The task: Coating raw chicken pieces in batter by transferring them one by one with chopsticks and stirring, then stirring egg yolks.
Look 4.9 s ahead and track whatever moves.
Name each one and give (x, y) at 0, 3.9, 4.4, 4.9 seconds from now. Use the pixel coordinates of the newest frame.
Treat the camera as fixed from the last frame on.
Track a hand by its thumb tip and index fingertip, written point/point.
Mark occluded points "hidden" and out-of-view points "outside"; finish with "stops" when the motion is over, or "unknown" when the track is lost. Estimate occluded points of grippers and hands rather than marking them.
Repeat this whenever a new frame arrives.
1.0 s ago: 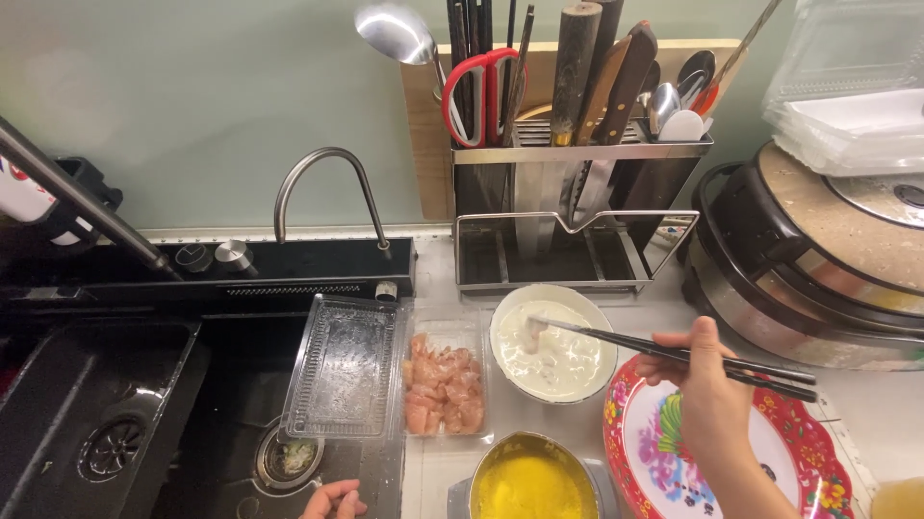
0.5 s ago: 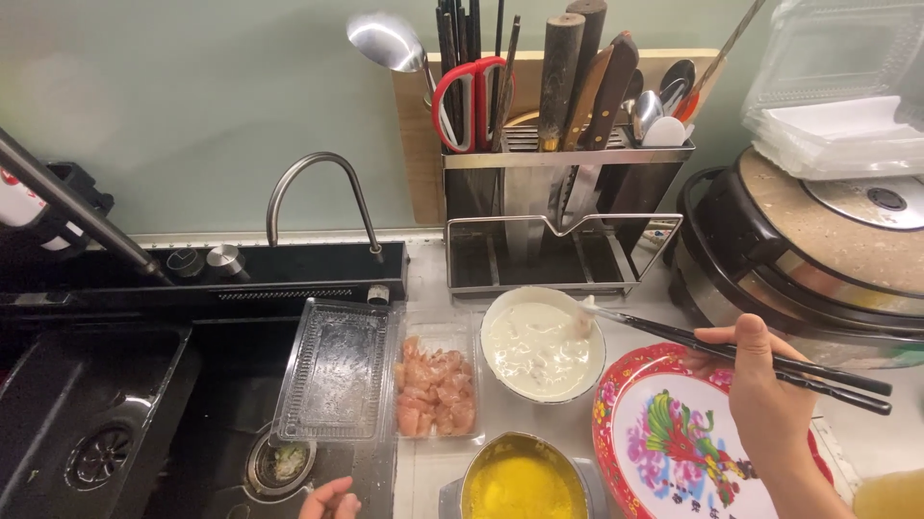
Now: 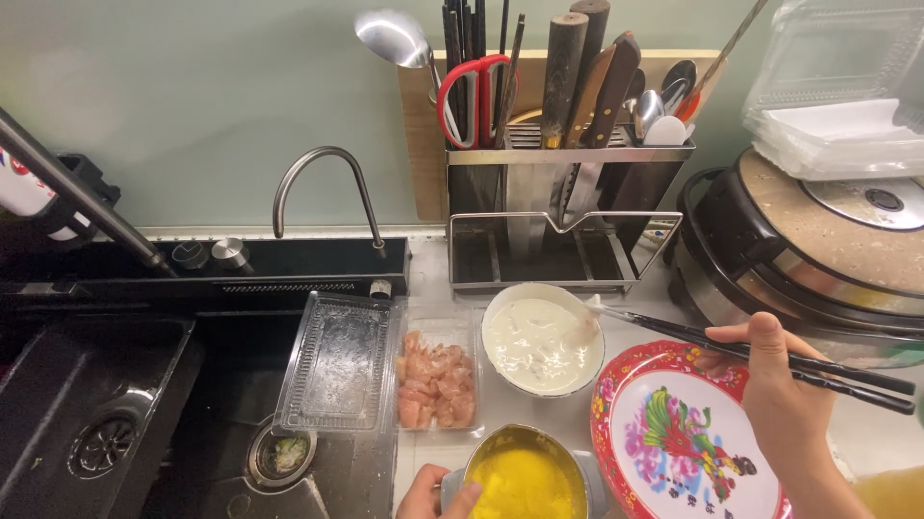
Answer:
pair of black chopsticks: (756, 356) (672, 356) (657, 366) (619, 385)
right hand: (760, 311)/(709, 338) (657, 333)/(639, 345) (660, 336)/(628, 349) (612, 366)/(591, 381)

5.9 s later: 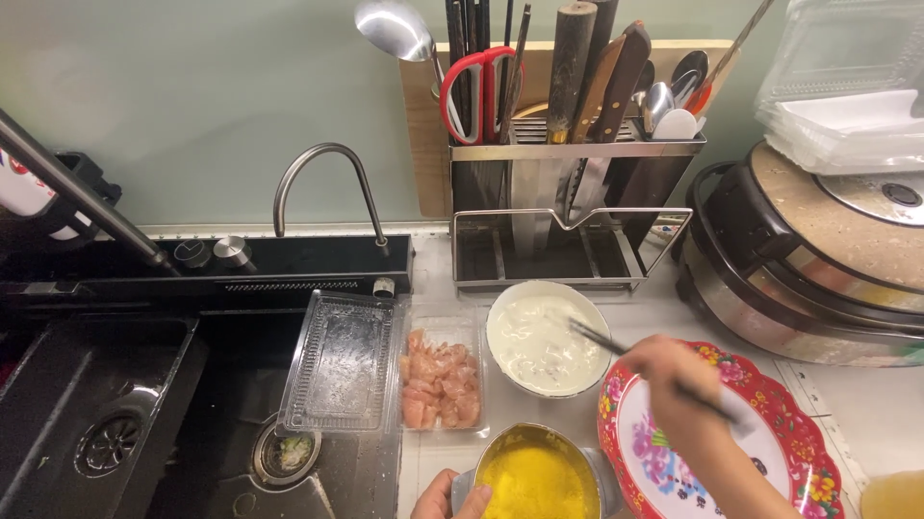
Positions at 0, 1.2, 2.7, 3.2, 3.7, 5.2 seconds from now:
pair of black chopsticks: (657, 372) (644, 355) (679, 332) (685, 323) (621, 313) (703, 315)
right hand: (652, 352)/(624, 366) (603, 363)/(608, 366) (641, 304)/(656, 341) (652, 284)/(643, 328) (609, 276)/(594, 309) (731, 269)/(688, 311)

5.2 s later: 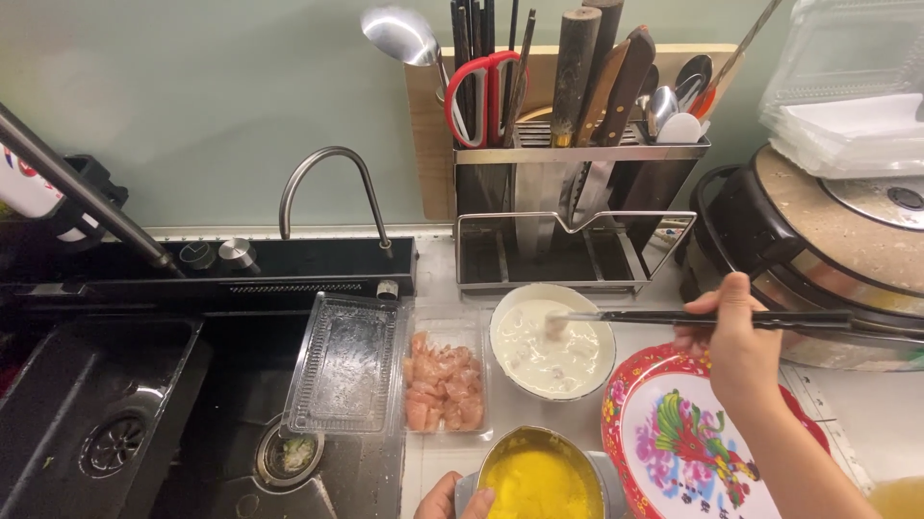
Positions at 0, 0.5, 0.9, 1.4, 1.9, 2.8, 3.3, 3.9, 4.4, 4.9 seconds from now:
pair of black chopsticks: (707, 319) (766, 328) (775, 336) (778, 346) (776, 351) (721, 475) (642, 294) (556, 275) (566, 268) (566, 268)
metal pot of yellow coating: hidden hidden hidden (547, 465) (548, 466) (549, 473) (544, 476) (537, 480) (544, 473) (545, 471)
battered chicken piece: (556, 326) (587, 314) (588, 321) (603, 335) (606, 337) (546, 461) (539, 449) (539, 449) (539, 449) hidden
right hand: (736, 272)/(692, 314) (793, 277)/(735, 325) (810, 287)/(748, 336) (804, 296)/(745, 341) (806, 300)/(748, 346) (724, 430)/(687, 467) (660, 236)/(642, 289) (543, 304)/(565, 313) (540, 502)/(542, 491) outside

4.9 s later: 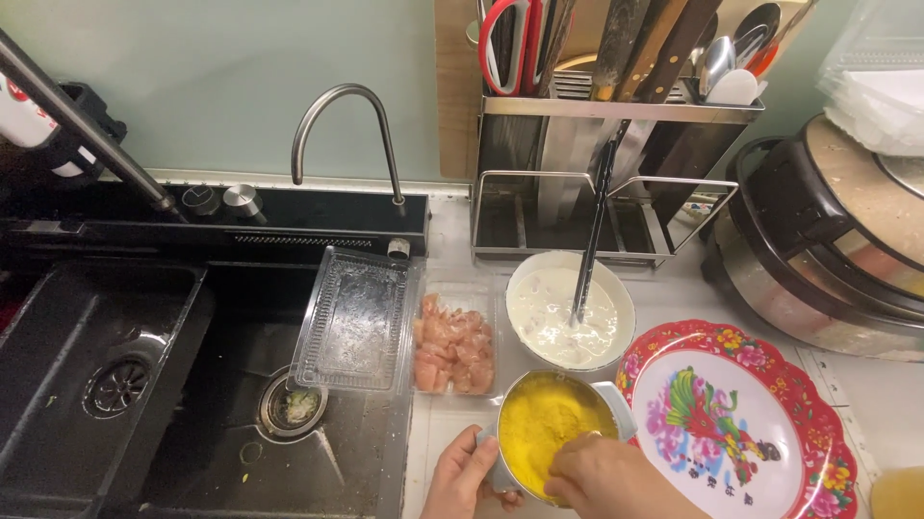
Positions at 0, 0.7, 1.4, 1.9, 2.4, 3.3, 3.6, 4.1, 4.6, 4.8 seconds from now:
right hand: (553, 483)/(576, 494) (553, 452)/(537, 395) (545, 433)/(530, 385) (531, 439)/(527, 401) (538, 429)/(528, 409) (539, 423)/(526, 396) (529, 437)/(521, 419) (533, 424)/(528, 397) (528, 431)/(522, 398) (538, 428)/(525, 403)

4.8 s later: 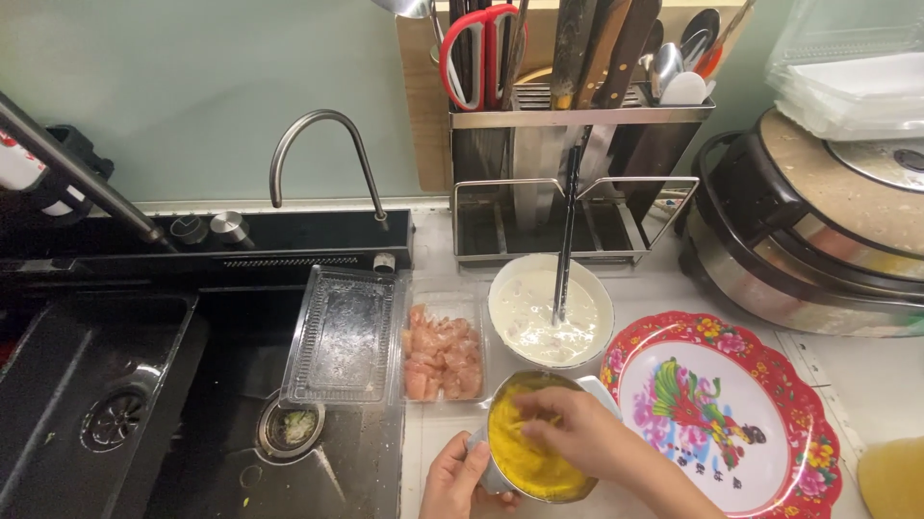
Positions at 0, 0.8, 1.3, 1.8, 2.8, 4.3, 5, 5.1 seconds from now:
pair of black chopsticks: (566, 236) (566, 236) (566, 236) (566, 236) (628, 319) (649, 319) (655, 347) (656, 346)
battered chicken piece: hidden (518, 410) (544, 406) (623, 403) stops
battered chicken piece: hidden hidden hidden hidden (515, 309) (513, 296) (532, 325) (529, 326)
right hand: (526, 428)/(513, 404) (520, 414)/(508, 405) (562, 421)/(540, 399) (616, 337)/(625, 347) (595, 309)/(582, 317) (675, 289)/(632, 307) (657, 314)/(623, 339) (662, 311)/(625, 338)

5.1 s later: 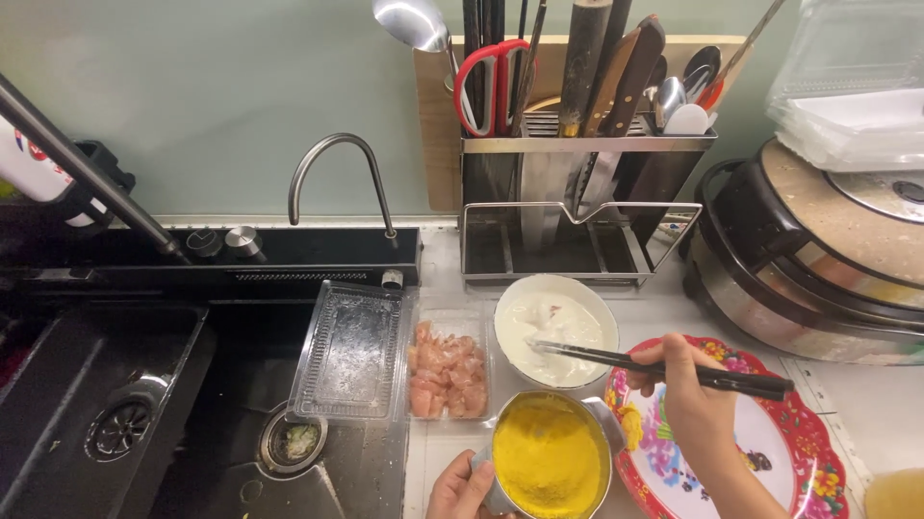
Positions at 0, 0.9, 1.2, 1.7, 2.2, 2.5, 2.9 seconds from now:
pair of black chopsticks: (664, 371) (764, 358) (768, 360) (770, 364) (749, 398) (687, 392) (712, 329)
battered chicken piece: (537, 346) (600, 320) (597, 324) (600, 330) (571, 416) (519, 431) (534, 426)
right hand: (670, 335)/(633, 361) (786, 313)/(730, 343) (792, 315)/(733, 349) (794, 321)/(738, 352) (762, 353)/(733, 395) (678, 367)/(656, 387) (719, 271)/(679, 323)

